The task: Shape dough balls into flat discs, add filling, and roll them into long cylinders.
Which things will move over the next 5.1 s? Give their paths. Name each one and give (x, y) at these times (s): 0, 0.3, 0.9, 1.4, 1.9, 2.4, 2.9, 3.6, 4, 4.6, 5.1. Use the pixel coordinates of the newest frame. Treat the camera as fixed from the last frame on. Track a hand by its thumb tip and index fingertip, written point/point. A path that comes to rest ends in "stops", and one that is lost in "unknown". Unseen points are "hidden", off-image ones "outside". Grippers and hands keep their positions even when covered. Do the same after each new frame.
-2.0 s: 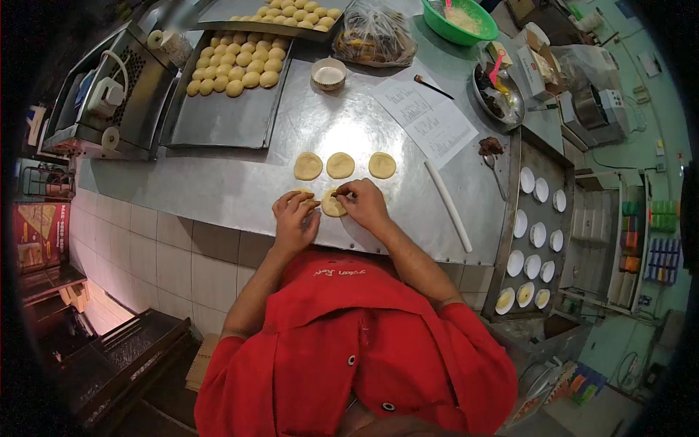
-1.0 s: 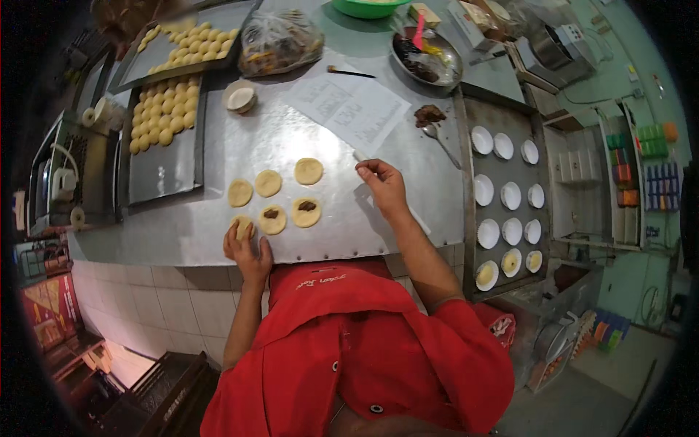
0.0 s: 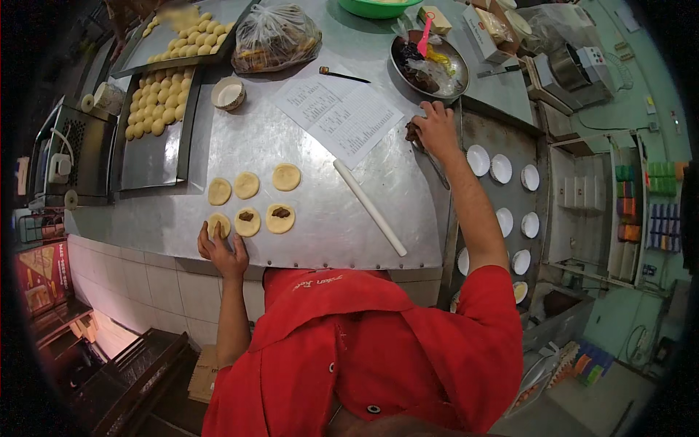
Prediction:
dab of brown filling: hidden hidden hidden hidden hidden (416, 127) (395, 139) (219, 221) stops
right hand: (421, 129)/(416, 124) (417, 133)/(418, 125) (416, 134)/(424, 124) (419, 132)/(422, 126) (423, 140)/(426, 137) (417, 130)/(424, 127) (399, 143)/(403, 138) (234, 222)/(232, 219) (243, 226)/(233, 215) (247, 232)/(237, 217) (241, 222)/(241, 216)

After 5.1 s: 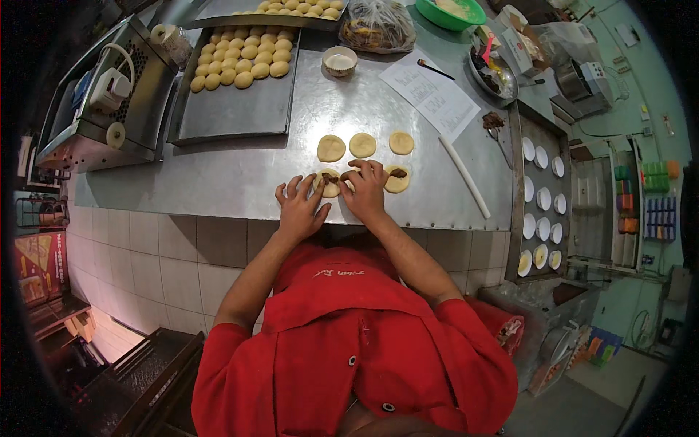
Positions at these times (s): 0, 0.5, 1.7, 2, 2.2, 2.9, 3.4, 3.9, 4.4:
left hand: (325, 206)/(323, 184) (326, 219)/(321, 194) (380, 218)/(381, 211) (391, 211)/(390, 200) (377, 196)/(374, 188) (329, 199)/(325, 178) (360, 204)/(362, 193) (383, 211)/(385, 194) (380, 225)/(380, 218)
right hand: (341, 186)/(343, 179) (347, 202)/(344, 187) (415, 201)/(408, 191) (402, 194)/(397, 183) (386, 205)/(378, 192) (400, 215)/(387, 201) (405, 207)/(407, 202) (391, 210)/(390, 193) (393, 212)/(395, 211)

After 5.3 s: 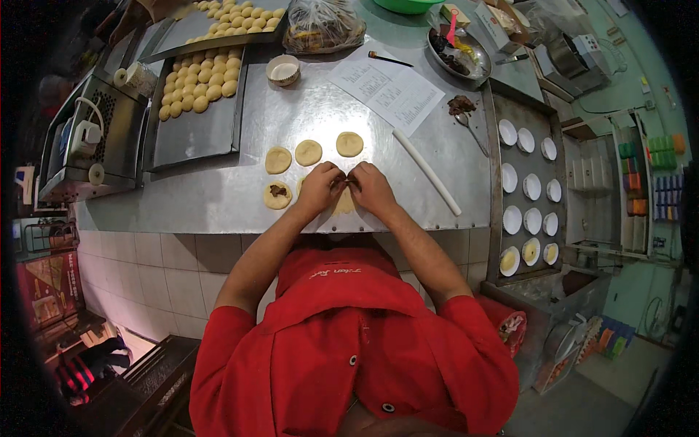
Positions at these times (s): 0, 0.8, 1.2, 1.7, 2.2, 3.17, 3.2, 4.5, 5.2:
yellow dough piece: (344, 193) (348, 195) (346, 203) (348, 218) (372, 183) (384, 173) stops
yellow dough piece: (301, 187) (301, 187) (301, 187) (301, 187) (301, 187) (313, 191) (313, 191) (311, 199) (312, 203)
left hand: (344, 185)/(343, 177) (339, 193)/(338, 172) (339, 229)/(333, 201) (333, 246)/(333, 222) (303, 233)/(299, 220) (315, 227)/(316, 209) (315, 230)/(316, 212) (312, 203)/(312, 194) (312, 229)/(307, 200)
right hand: (352, 185)/(352, 178) (358, 195)/(357, 175) (361, 221)/(360, 194) (360, 229)/(356, 206) (376, 190)/(374, 176) (322, 225)/(321, 208) (322, 228)/(320, 210) (320, 202)/(317, 193) (324, 225)/(325, 197)

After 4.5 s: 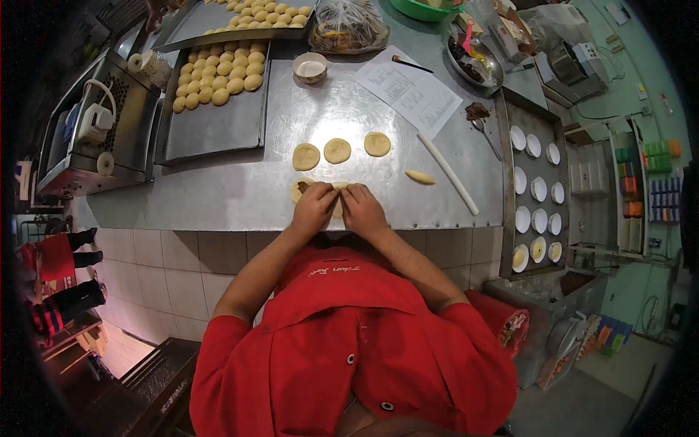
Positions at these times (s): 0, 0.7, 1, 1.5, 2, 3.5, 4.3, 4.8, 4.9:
yellow dough piece: (339, 197) (339, 200) (340, 202) (334, 217) (401, 163) (420, 177) stops
left hand: (337, 201)/(337, 193) (335, 228)/(331, 198) (337, 223)/(331, 193) (318, 238)/(319, 219) (295, 229)/(293, 217) (305, 235)/(305, 227) (306, 206)/(308, 195) (300, 200)/(299, 182) (303, 207)/(301, 183)
right hand: (345, 201)/(342, 191) (348, 223)/(350, 196) (346, 216)/(348, 191) (347, 227)/(344, 209) (401, 171)/(402, 158) (318, 231)/(319, 225) (316, 205)/(313, 197) (323, 200)/(320, 183) (320, 207)/(315, 185)

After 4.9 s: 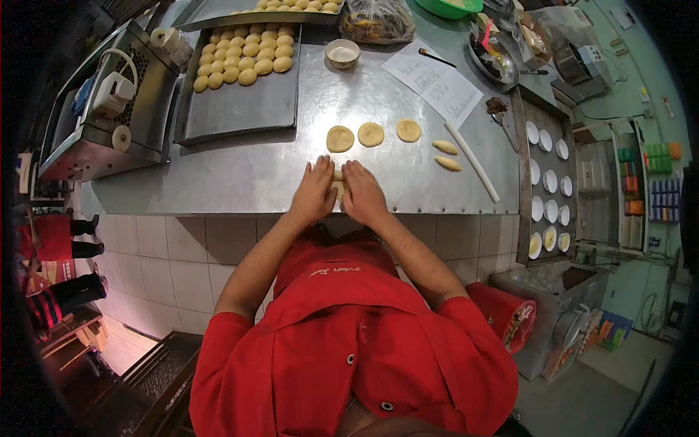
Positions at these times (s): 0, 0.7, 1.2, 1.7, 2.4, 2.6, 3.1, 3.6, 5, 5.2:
yellow dough piece: (448, 163) (448, 163) (448, 163) (448, 163) (448, 163) (448, 163) (446, 165) (417, 186) hidden (408, 179)
yellow dough piece: (337, 180) (337, 200) (335, 200) (399, 184) (470, 146) (472, 145) (480, 143) stops
left hand: (332, 190)/(331, 165) (327, 233)/(329, 205) (329, 208)/(334, 187) (387, 192)/(388, 168) (366, 183)/(363, 171) (348, 184)/(347, 174) (430, 172)/(436, 157) (399, 191)/(407, 181) (402, 191)/(401, 155) (398, 206)/(398, 168)
right hand: (349, 190)/(346, 168) (355, 223)/(350, 201) (343, 207)/(340, 196) (395, 199)/(395, 182) (468, 157)/(471, 142) (470, 157)/(475, 141) (445, 175)/(446, 164) (421, 197)/(421, 184) (393, 186)/(411, 159) unknown

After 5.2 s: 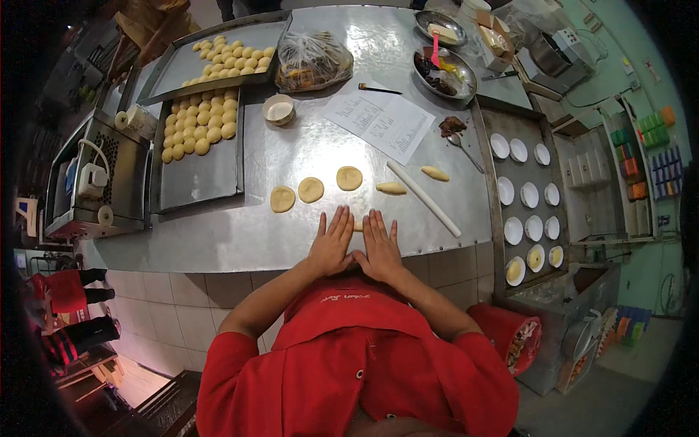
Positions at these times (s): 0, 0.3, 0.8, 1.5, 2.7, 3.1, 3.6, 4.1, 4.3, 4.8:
yellow dough piece: (357, 226) (358, 235) (356, 219) (359, 210) (355, 231) (351, 211) (351, 208) (355, 228) (359, 223) (355, 228)
left hand: (355, 252)/(349, 215) (345, 270)/(346, 237) (355, 240)/(342, 201) (359, 231)/(347, 189) (351, 264)/(352, 230) (353, 236)/(334, 198) (348, 223)/(323, 189) (342, 264)/(336, 233) (362, 248)/(360, 214) (346, 261)/(324, 224)

